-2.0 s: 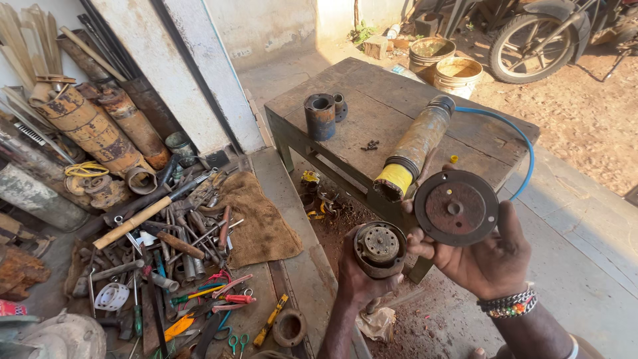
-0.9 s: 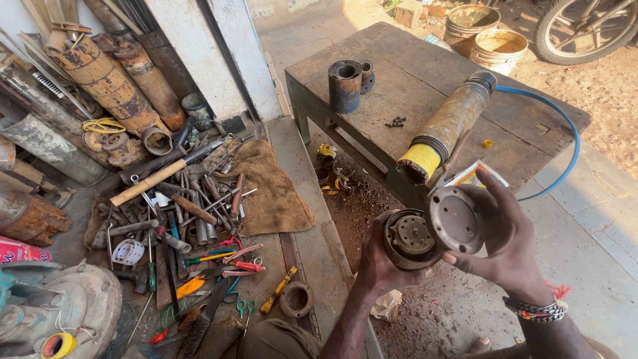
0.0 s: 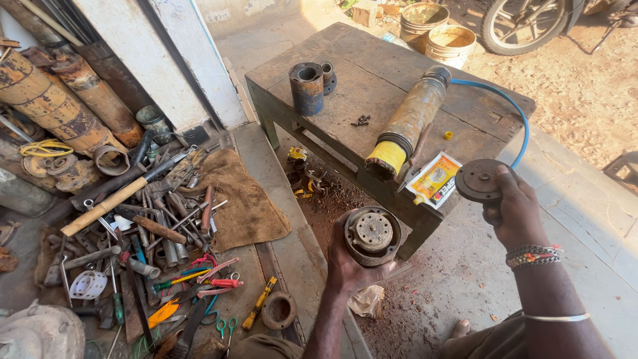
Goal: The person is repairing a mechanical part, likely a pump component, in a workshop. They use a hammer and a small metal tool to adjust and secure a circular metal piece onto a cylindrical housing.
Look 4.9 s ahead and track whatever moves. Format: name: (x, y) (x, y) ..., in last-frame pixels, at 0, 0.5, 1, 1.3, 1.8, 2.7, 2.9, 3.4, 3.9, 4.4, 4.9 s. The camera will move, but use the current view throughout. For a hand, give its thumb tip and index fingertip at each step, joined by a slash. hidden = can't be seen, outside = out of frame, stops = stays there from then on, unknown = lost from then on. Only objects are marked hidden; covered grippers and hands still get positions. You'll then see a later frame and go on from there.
round metal disc with holes: (483, 179) (445, 180) stops
cylindrical pump housing with perforated core: (372, 235) (366, 237) (369, 235) (369, 232) (371, 232) (366, 228) (366, 227) (359, 226) (361, 226) (356, 226) (356, 226)
left hand: (392, 260)/(358, 212) (386, 262)/(353, 214) (389, 260)/(355, 212) (387, 257)/(354, 210) (394, 258)/(356, 209) (389, 254)/(350, 207) (387, 250)/(351, 206) (379, 252)/(344, 206) (382, 251)/(347, 205) (377, 252)/(342, 206) (376, 251)/(340, 205)
right hand: (502, 163)/(489, 172) (452, 168)/(451, 178) (445, 176)/(459, 169) (421, 206)/(425, 180) (424, 210)/(433, 180) (430, 219)/(423, 191) (430, 220)/(421, 193) (454, 203)/(454, 175) (457, 206)/(449, 180) (453, 210)/(447, 182) (457, 206)/(448, 175)

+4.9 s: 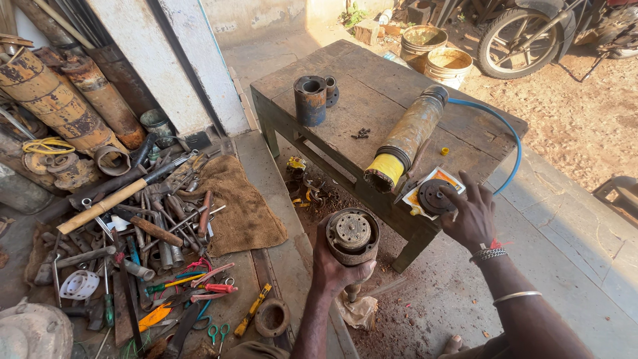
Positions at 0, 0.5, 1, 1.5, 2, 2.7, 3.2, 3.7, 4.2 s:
cylindrical pump housing with perforated core: (352, 235) (351, 235) (350, 235) (355, 235) (373, 234) stops
left hand: (371, 261)/(338, 214) (369, 261)/(336, 213) (369, 261)/(336, 214) (372, 260)/(340, 213) (393, 259)/(355, 211) (398, 257)/(356, 210) stops
right hand: (451, 220)/(443, 190) (456, 216)/(443, 191) (456, 217)/(443, 196) (450, 205)/(444, 181) (411, 250)/(378, 215) (399, 264)/(387, 219) (399, 256)/(383, 221) (399, 255)/(387, 221) (398, 255)/(387, 225)

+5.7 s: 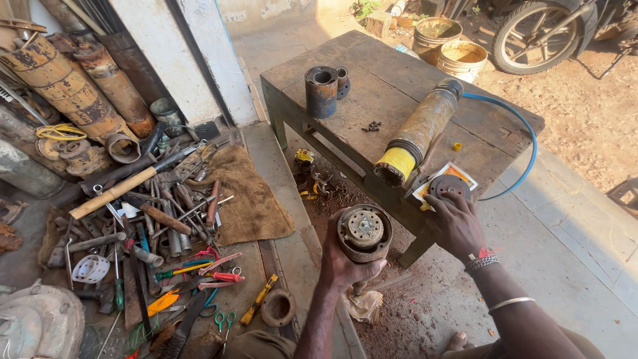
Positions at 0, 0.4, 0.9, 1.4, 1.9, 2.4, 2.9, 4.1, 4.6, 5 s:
cylindrical pump housing with perforated core: (364, 232) (369, 234) (375, 231) (383, 234) (373, 228) (369, 229) (373, 226) (387, 224) (388, 224) (370, 229)
left hand: (383, 260)/(352, 210) (388, 261)/(356, 211) (393, 257)/(362, 207) (404, 261)/(368, 210) (391, 254)/(359, 206) (387, 256)/(356, 207) (396, 248)/(360, 206) (408, 250)/(365, 203) (407, 252)/(367, 203) (390, 254)/(357, 207)
right hand: (428, 221)/(428, 194) (431, 222)/(444, 187) (433, 222)/(456, 180) (424, 240)/(422, 195) (432, 232)/(438, 191) (435, 237)/(422, 206) (406, 285)/(402, 231) (422, 262)/(410, 234) (451, 231)/(436, 215) (436, 227)/(434, 199)

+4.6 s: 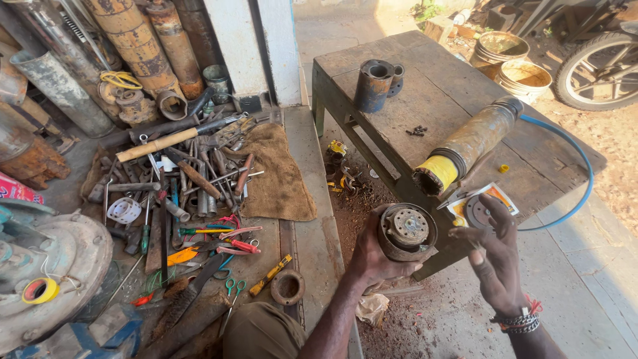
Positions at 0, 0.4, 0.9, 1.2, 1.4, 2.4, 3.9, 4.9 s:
cylindrical pump housing with perforated core: (408, 231) (390, 231) (394, 234) (388, 234) (386, 234) (382, 228) (383, 246) (396, 237)
left hand: (421, 262)/(391, 206) (403, 260)/(381, 207) (407, 262)/(383, 208) (403, 262)/(381, 208) (400, 265)/(379, 209) (394, 259)/(374, 203) (387, 282)/(382, 215) (418, 267)/(378, 213)
right hand: (473, 252)/(459, 232) (454, 246)/(458, 217) (451, 237)/(479, 199) (461, 229)/(478, 196) (454, 232)/(460, 199) (453, 241)/(451, 198) (424, 264)/(403, 227) (398, 276)/(441, 200)

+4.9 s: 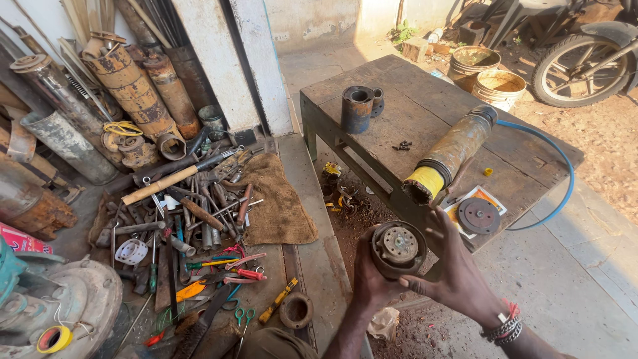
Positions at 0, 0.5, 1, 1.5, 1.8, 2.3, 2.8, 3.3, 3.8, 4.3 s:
cylindrical pump housing with perforated core: (398, 248) (401, 239) (396, 240) (399, 237) (402, 237) (396, 231) (398, 232) (407, 235) (401, 235) (400, 236)
left hand: (423, 275)/(378, 226) (411, 276)/(384, 203) (420, 268)/(374, 214) (424, 263)/(374, 215) (434, 266)/(377, 218) (427, 249)/(368, 215) (428, 253)/(369, 218) (438, 259)/(378, 218) (427, 256)/(373, 216) (428, 261)/(374, 218)
right hand: (404, 286)/(434, 206) (410, 271)/(431, 200) (401, 279)/(397, 228) (405, 272)/(415, 226) (454, 267)/(427, 237) (425, 302)/(423, 240) (413, 278)/(420, 243) (438, 274)/(438, 245) (419, 278)/(424, 244) (436, 268)/(429, 246)

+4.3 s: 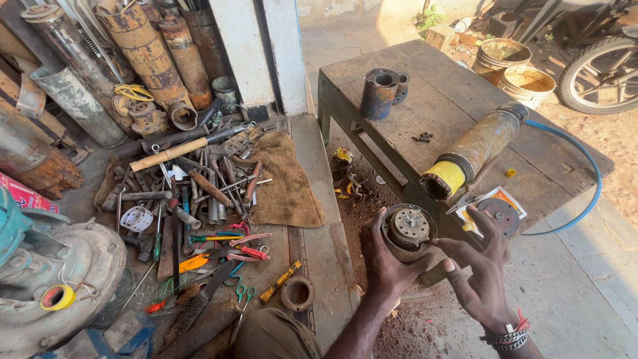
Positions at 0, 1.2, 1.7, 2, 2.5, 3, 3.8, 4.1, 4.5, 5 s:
round metal disc with holes: (497, 216) (497, 216) (476, 217) (475, 217) (512, 182) (474, 346) (466, 302) (490, 252) (483, 216) (448, 219)
cylindrical pump housing with perforated core: (409, 230) (388, 241) (382, 240) (386, 239) (388, 236) (390, 238) (392, 236) (395, 237) (400, 236) (401, 235)
left hand: (434, 258)/(384, 210) (412, 277)/(373, 217) (399, 268)/(375, 217) (402, 269)/(378, 217) (403, 263)/(381, 211) (405, 267)/(377, 212) (405, 267)/(381, 209) (409, 270)/(382, 210) (413, 268)/(386, 209) (422, 270)/(390, 208)
right hand: (444, 267)/(438, 243) (400, 278)/(430, 220) (463, 232)/(497, 186) (458, 235)/(497, 189) (492, 204)/(583, 153) (532, 343)/(468, 306) (537, 301)/(465, 253) (559, 248)/(479, 217) (501, 255)/(465, 175) (431, 257)/(473, 173)

